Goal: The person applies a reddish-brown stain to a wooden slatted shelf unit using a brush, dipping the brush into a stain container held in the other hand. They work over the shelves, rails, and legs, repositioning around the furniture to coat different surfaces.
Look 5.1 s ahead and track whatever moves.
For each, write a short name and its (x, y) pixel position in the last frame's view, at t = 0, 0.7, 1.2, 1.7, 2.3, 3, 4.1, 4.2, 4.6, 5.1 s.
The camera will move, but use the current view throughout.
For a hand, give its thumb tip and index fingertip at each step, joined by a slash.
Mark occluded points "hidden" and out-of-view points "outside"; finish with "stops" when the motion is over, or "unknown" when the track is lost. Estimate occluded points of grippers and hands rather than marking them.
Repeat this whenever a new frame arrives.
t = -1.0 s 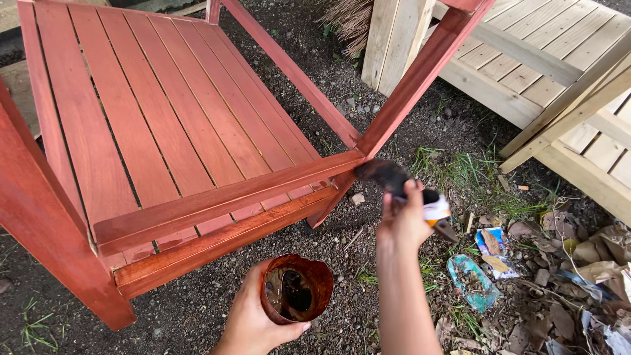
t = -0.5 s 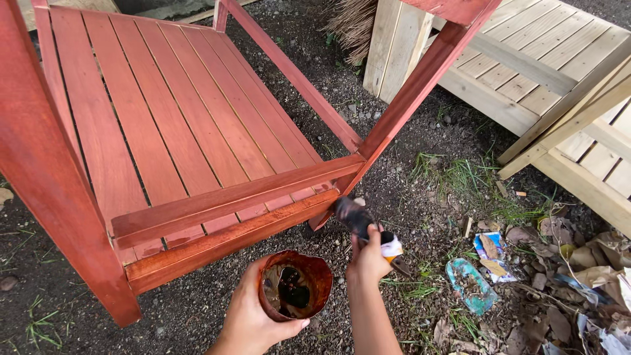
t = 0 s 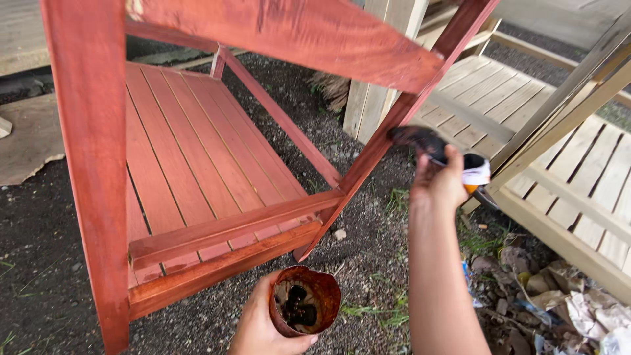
black paintbrush with white and orange label: (446, 158) (445, 154) (390, 217) (575, 26) (451, 143) (461, 133) outside outside outside outside
cut plastic cup of reddish-brown stain: (304, 302) (316, 283) (307, 280) (339, 253) (354, 233) (373, 223) (536, 26) outside outside outside
left hand: (315, 331)/(289, 267) (328, 311)/(299, 245) (318, 309)/(291, 243) (352, 280)/(325, 215) (376, 260)/(338, 194) (396, 250)/(357, 179) outside outside outside outside
right hand: (453, 145)/(451, 148) (452, 141)/(459, 145) (389, 206)/(400, 212) outside (452, 127)/(468, 130) (458, 118)/(475, 119) outside outside outside outside

